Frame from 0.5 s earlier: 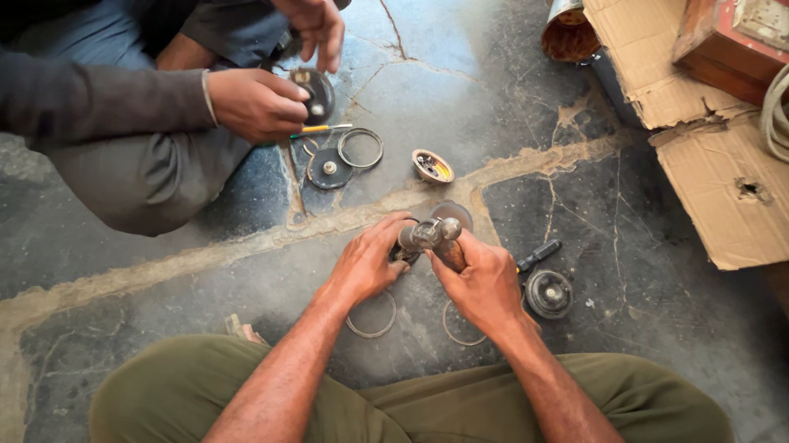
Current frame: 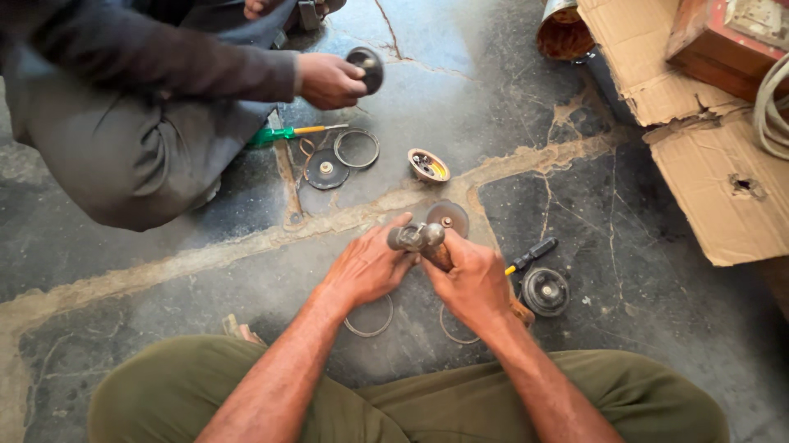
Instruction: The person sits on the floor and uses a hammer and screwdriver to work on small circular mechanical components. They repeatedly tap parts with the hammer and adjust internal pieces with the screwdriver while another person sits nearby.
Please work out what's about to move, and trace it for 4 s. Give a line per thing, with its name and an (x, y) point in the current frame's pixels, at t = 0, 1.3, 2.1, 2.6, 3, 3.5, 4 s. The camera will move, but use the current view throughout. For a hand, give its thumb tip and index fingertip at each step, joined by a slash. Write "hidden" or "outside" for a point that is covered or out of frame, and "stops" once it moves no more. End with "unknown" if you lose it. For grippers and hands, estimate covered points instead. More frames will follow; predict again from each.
hammer with wooden handle: (441, 256) (475, 257) (463, 261) (445, 260) (460, 258) (468, 246) (486, 242)
left hand: (415, 257)/(416, 226) (416, 254)/(408, 242) (408, 254)/(411, 234) (404, 250)/(408, 230) (411, 246)/(405, 236) stops
right hand: (422, 256)/(437, 246) (451, 267)/(459, 217) (439, 273)/(448, 220) (428, 274)/(431, 222) (438, 260)/(449, 207) (442, 251)/(457, 197) (459, 254)/(481, 205)

